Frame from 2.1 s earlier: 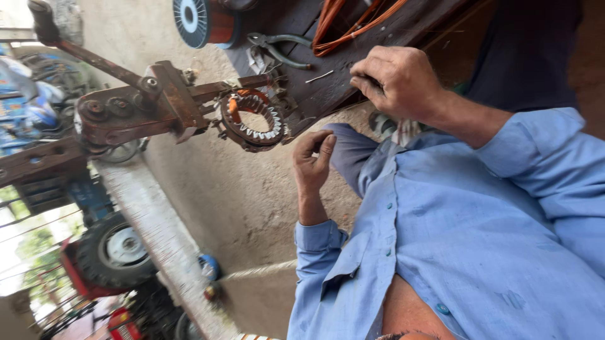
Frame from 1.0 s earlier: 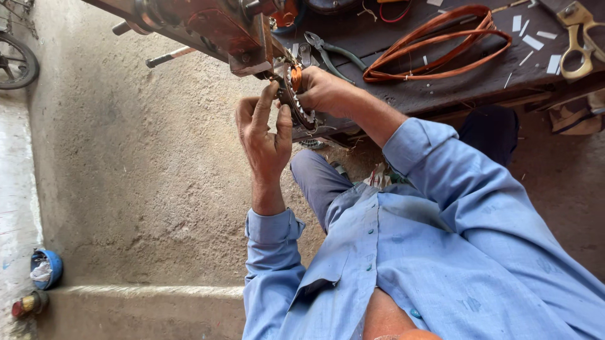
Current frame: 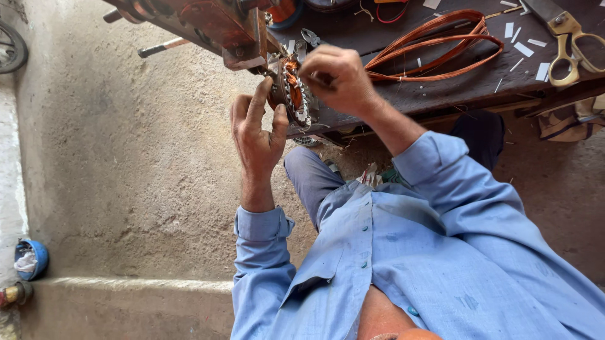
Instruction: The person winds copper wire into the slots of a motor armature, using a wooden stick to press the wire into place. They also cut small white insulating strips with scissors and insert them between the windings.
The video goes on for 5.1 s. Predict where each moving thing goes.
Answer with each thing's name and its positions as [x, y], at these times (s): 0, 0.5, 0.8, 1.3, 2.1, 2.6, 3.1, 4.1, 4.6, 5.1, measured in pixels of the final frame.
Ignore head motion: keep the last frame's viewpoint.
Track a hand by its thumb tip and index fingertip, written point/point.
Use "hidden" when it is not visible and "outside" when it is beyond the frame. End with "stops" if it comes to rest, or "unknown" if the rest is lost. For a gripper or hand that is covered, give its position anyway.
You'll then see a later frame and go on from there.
left hand: [279, 109]/[267, 79] [279, 107]/[267, 78] [280, 110]/[267, 79] [280, 110]/[268, 79] [275, 139]/[272, 133] [281, 161]/[281, 157] [319, 161]/[319, 157] [283, 151]/[283, 149] [382, 168]/[383, 167] [355, 152]/[357, 149]
right hand: [303, 82]/[299, 75] [296, 69]/[291, 62] [295, 68]/[293, 59] [290, 68]/[287, 59] [324, 88]/[322, 82] [304, 78]/[300, 73] [328, 121]/[330, 89] [351, 137]/[351, 127] [425, 89]/[429, 79] [388, 111]/[389, 107]

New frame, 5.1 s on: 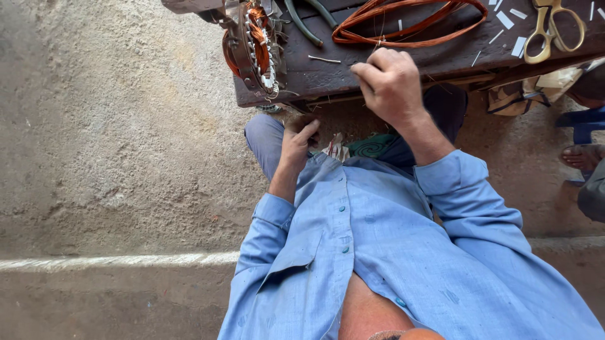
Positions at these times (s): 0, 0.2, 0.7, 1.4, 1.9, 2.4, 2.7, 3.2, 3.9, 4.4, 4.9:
copper wire coil: [410, 21] [410, 21] [410, 21] [407, 15] [407, 31] [410, 38] [414, 14] [433, 52] [424, 65] [409, 82] [387, 99]
left hand: [318, 120]/[320, 116] [323, 124]/[325, 119] [362, 75]/[364, 62] [359, 69]/[366, 68] [382, 49]/[381, 42] [351, 53]/[358, 42] [322, 42]/[336, 31] [349, 79]/[348, 60] [364, 120]/[352, 114] [351, 137]/[342, 131] [358, 160]/[354, 150]
right hand: [355, 75]/[357, 70] [385, 50]/[387, 45] [392, 47]/[406, 20] [382, 44]/[389, 37] [391, 59]/[389, 56] [390, 69]/[394, 64] [474, 62]/[501, 44] [357, 113]/[368, 103] [369, 103]/[362, 103] [422, 77]/[398, 91] [382, 99]/[377, 122]

